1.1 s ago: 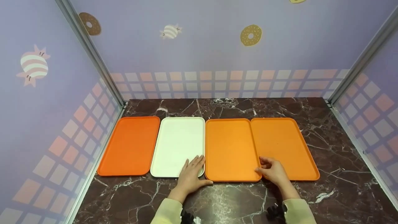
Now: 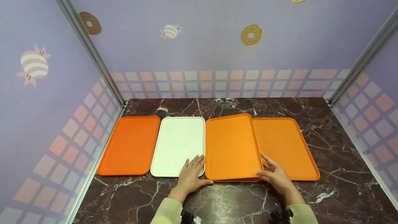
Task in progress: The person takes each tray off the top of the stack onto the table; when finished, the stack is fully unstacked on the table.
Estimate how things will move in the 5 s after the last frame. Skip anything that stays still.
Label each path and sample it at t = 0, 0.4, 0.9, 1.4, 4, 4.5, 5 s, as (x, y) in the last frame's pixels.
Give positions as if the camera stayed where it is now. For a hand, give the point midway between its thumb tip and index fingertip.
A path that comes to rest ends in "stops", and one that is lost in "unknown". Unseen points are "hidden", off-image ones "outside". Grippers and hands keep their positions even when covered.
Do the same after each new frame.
orange plastic tray: (232, 147) (233, 146) (240, 145) (262, 139) (339, 147) (336, 148) (335, 148)
right hand: (256, 159) (258, 158) (269, 157) (294, 154) (372, 172) stops

